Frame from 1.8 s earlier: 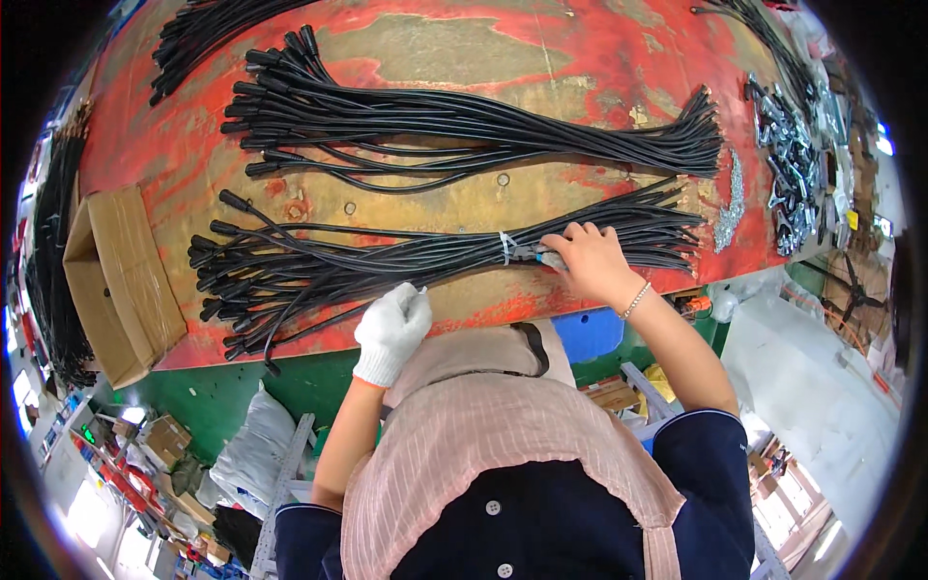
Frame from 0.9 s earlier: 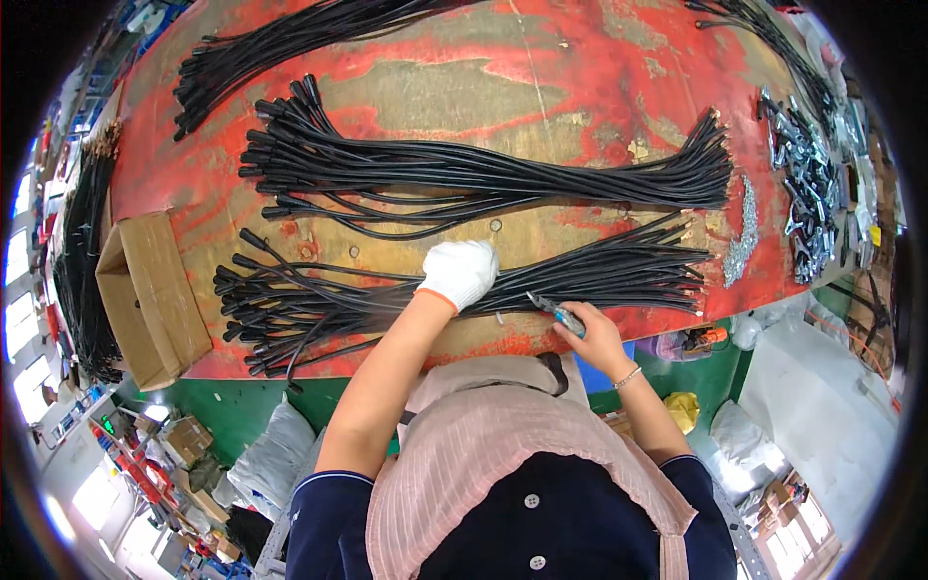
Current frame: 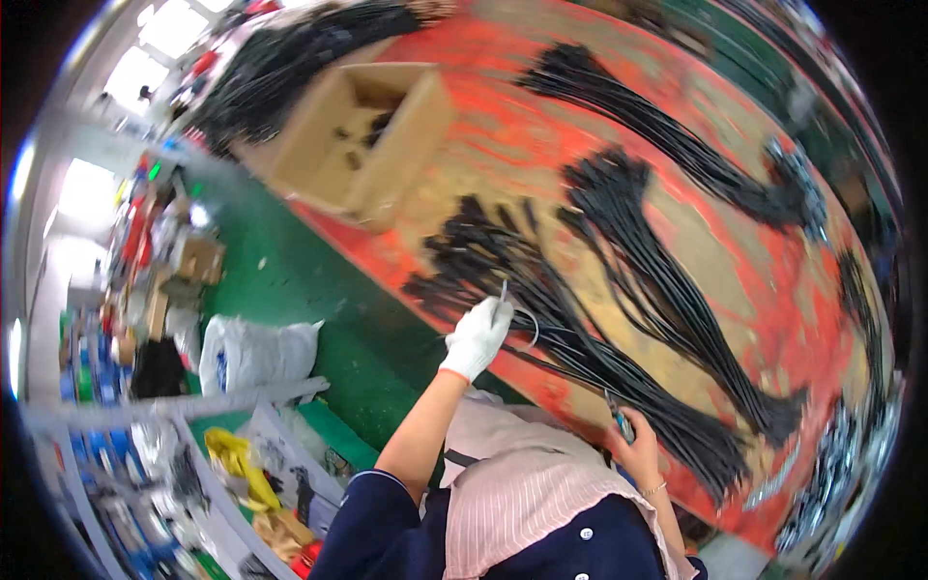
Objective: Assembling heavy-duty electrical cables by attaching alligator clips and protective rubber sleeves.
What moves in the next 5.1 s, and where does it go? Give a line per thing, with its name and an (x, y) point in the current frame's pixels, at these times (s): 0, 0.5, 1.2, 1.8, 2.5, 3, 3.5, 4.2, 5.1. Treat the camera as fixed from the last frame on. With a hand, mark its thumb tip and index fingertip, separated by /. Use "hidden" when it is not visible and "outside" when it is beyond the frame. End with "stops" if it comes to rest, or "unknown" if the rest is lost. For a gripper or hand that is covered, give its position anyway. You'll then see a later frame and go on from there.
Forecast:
blue-handled cutters: (619, 418) (380, 365) (242, 307) (206, 450) hidden hidden hidden hidden hidden
white tie strap: (522, 313) (287, 400) (204, 369) hidden hidden hidden hidden hidden hidden
blue plastic stool: (607, 462) (607, 462) (607, 462) (607, 462) (607, 462) (607, 462) (607, 462) (607, 462) (580, 515)
cardboard box of rubber sleeves: (360, 142) (360, 142) (360, 142) (360, 142) (360, 142) (360, 142) (376, 145) (399, 148) (405, 124)
left hand: (502, 312)/(495, 314) (284, 409)/(288, 409) (204, 372)/(205, 379) (315, 452)/(329, 458) (399, 354)/(419, 350) (378, 236)/(399, 257) (348, 185)/(358, 188) (415, 227)/(420, 227) (427, 206)/(429, 195)
right hand: (608, 430)/(617, 413) (379, 380)/(383, 363) (242, 315)/(245, 307) (204, 432)/(204, 452) (262, 566)/(261, 574) (478, 573)/(490, 574) (520, 479)/(532, 477) (516, 481)/(522, 481) (530, 510)/(533, 510)

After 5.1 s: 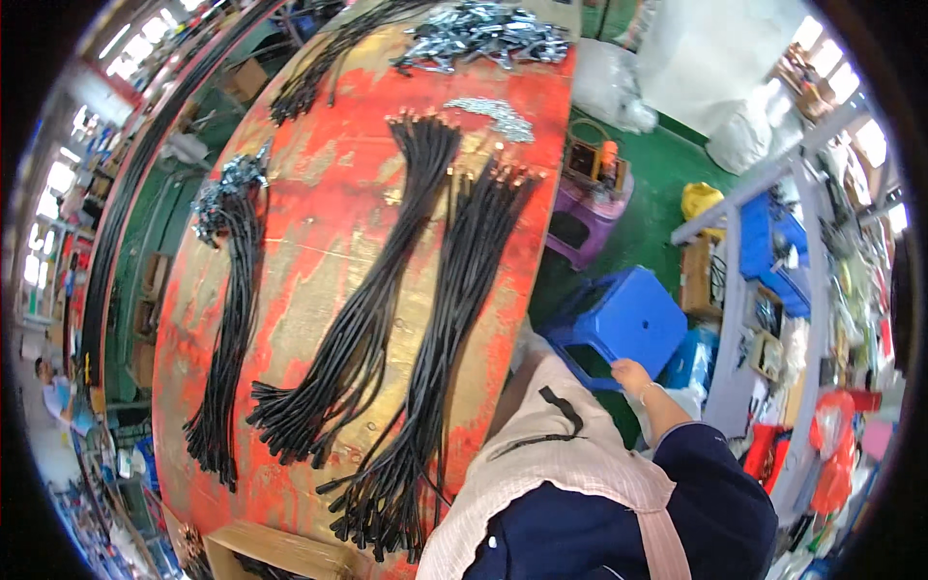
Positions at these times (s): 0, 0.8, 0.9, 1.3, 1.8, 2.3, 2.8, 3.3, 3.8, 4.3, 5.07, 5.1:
blue plastic stool: (621, 328) (610, 217) (610, 217) (610, 217) hidden hidden hidden hidden hidden hidden hidden hidden
cardboard box of rubber sleeves: (278, 561) (295, 200) (318, 186) (355, 166) stops
black cable bundle with copper lugs: (374, 297) (374, 297) (374, 297) (374, 297) (374, 297) (436, 281) (449, 291) (449, 281) (455, 282) (460, 270) stops
black cable bundle with copper lugs: (435, 360) (435, 360) (435, 360) (435, 360) (493, 353) (482, 328) (477, 295) stops
left hand: (342, 544)/(336, 539) (335, 291)/(324, 289) (336, 264)/(326, 263) (332, 230)/(326, 242) (510, 231)/(482, 221) (487, 188)/(437, 170) (484, 191)/(461, 184) (496, 174)/(465, 171) (484, 179)/(469, 183) (489, 176)/(475, 178) (477, 174)/(475, 175) (478, 174)/(475, 175)
right hand: (623, 386)/(624, 380) (619, 243)/(616, 242) (626, 244)/(623, 243) (608, 178)/(607, 179) (503, 213)/(488, 210) (523, 214)/(510, 213) (498, 180)/(497, 186) (479, 164)/(467, 168) (457, 117)/(454, 126) (381, 118)/(376, 118) (394, 135)/(397, 127) (396, 138)/(399, 128)

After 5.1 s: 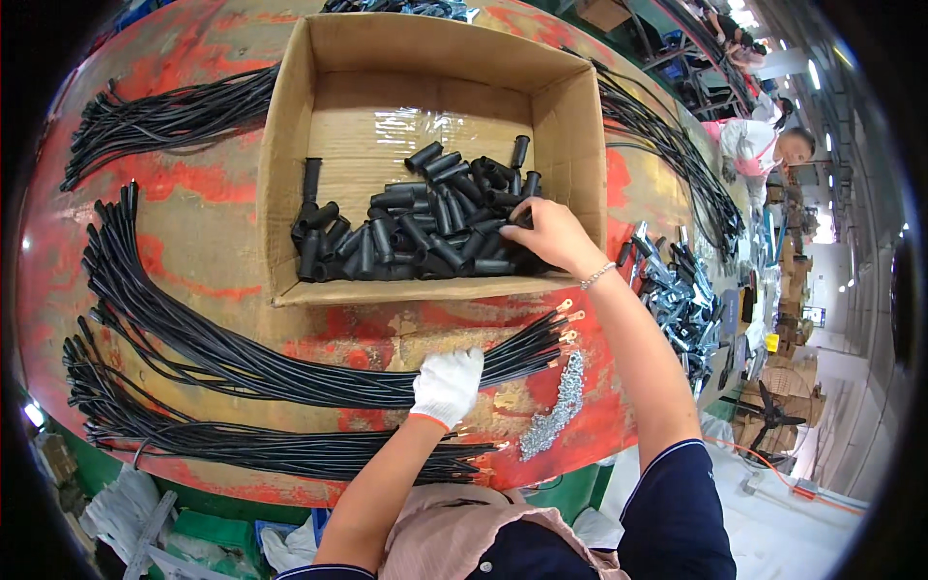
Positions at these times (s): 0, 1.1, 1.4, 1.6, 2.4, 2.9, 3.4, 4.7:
black cable bundle with copper lugs: (331, 386) (332, 387) (330, 387) (328, 388) (325, 384) (326, 389) (289, 408) (299, 410)
handful of black rubber sleeves: (522, 220) (547, 166) (507, 199) (509, 199) (514, 169) (597, 416) (490, 400) (585, 381)
left hand: (466, 373)/(465, 366) (465, 378)/(465, 367) (467, 379)/(465, 367) (466, 378)/(465, 368) (464, 383)/(463, 370) (464, 382)/(454, 354) (455, 410)/(447, 372) (449, 427)/(443, 391)
right hand: (499, 236)/(523, 228) (524, 179)/(524, 143) (498, 210)/(506, 187) (499, 208)/(504, 187) (516, 180)/(520, 165) (578, 421)/(585, 396) (490, 415)/(497, 400) (577, 382)/(573, 363)

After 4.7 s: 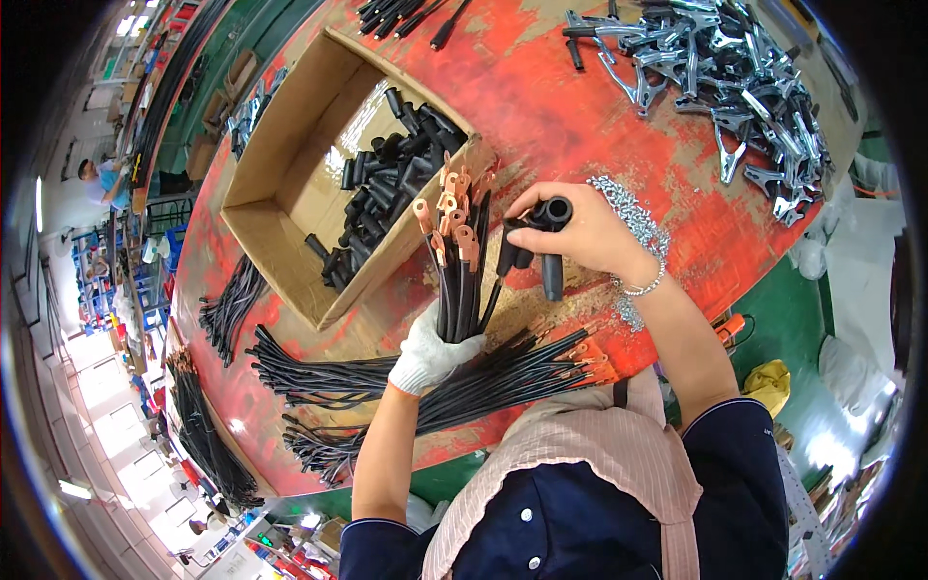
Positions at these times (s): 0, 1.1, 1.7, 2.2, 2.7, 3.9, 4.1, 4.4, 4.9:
handful of black rubber sleeves: (542, 229) (509, 296) (552, 181) (508, 154) (508, 166) (498, 167) (507, 154) (539, 156) (575, 190)
left hand: (482, 339)/(468, 311) (455, 296)/(436, 270) (467, 328)/(458, 305) (476, 335)/(465, 304) unknown
right hand: (517, 241)/(515, 222) (491, 302)/(503, 288) (531, 176)/(530, 146) (476, 159)/(479, 133) (482, 170)/(482, 145) (467, 172)/(469, 140) (479, 168)/(481, 142) (515, 164)/(509, 148) (546, 196)/(551, 175)

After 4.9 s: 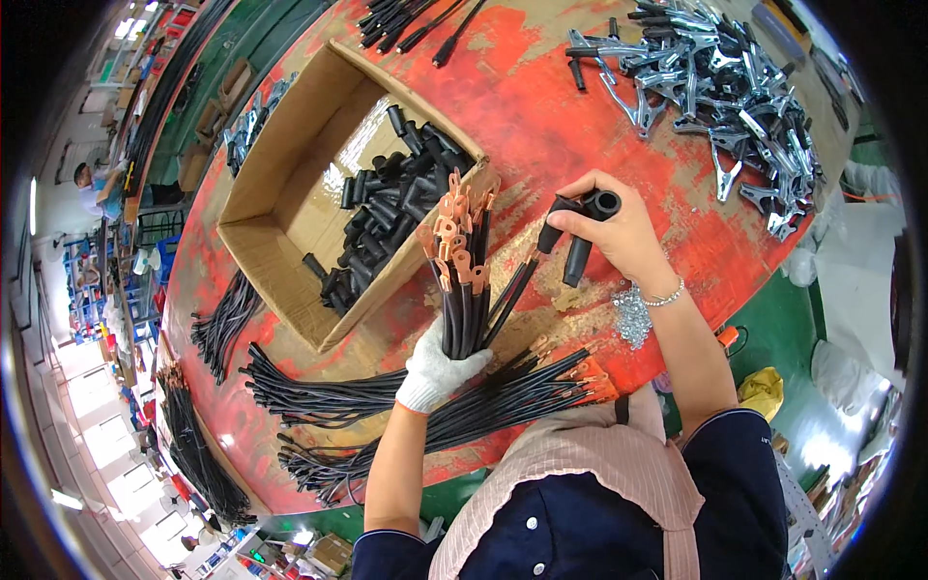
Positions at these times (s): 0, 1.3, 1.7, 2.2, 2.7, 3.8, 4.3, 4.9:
black cable bundle with copper lugs: (373, 393) (373, 394) (375, 394) (378, 392) (378, 392) (354, 397) (361, 395) (367, 395)
handful of black rubber sleeves: (583, 216) (541, 183) (524, 190) (567, 258) (558, 231) (523, 306) (521, 208) (518, 216)
left hand: (490, 355)/(466, 316) (487, 348)/(471, 314) (491, 348)/(479, 322) (493, 348)/(470, 310) (493, 359)/(472, 317) (453, 328)/(448, 309) (474, 347)/(473, 323) (475, 345)/(471, 322)
right hand: (555, 222)/(558, 200) (514, 207)/(511, 154) (506, 227)/(482, 176) (536, 286)/(515, 231) (547, 286)/(510, 239) (511, 321)/(517, 293) (487, 221)/(487, 192) (491, 239)/(487, 215)

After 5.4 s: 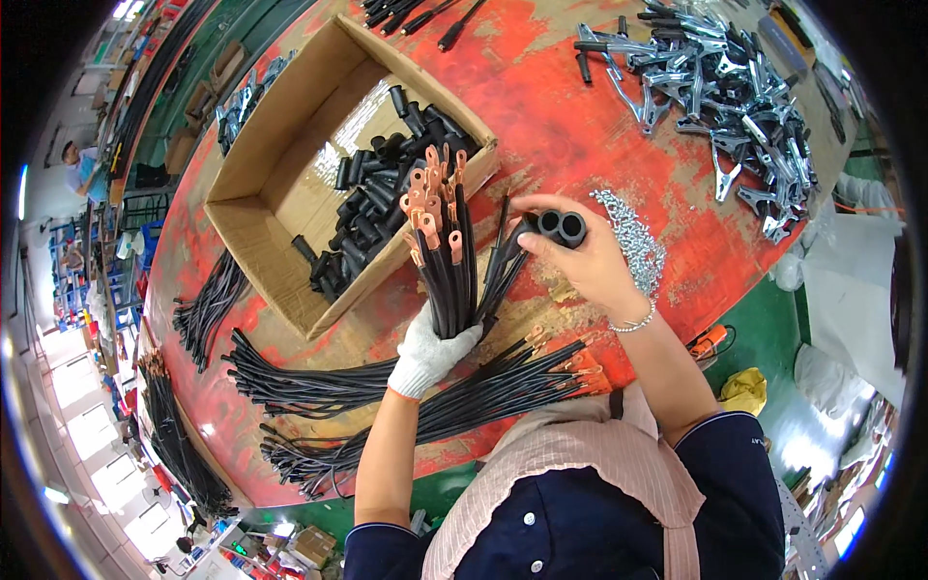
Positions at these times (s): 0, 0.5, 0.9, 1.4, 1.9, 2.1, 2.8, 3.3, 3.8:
handful of black rubber sleeves: (554, 228) (545, 226) (544, 256) (535, 288) (539, 258) (550, 221) (519, 147) (514, 154) (540, 221)
left hand: (478, 331)/(467, 304) (473, 328)/(458, 303) (477, 330)/(457, 299) (467, 319)/(452, 298) (456, 322)/(443, 301) (472, 314)/(458, 296) (486, 312)/(466, 292) (485, 320)/(465, 300) (489, 328)/(470, 305)
right hand: (524, 242)/(518, 215) (506, 242)/(518, 221) (507, 275)/(511, 250) (504, 304)/(503, 286) (520, 271)/(527, 254) (533, 228)/(532, 214) (492, 136)/(503, 124) (479, 169)/(488, 142) (516, 249)/(507, 206)

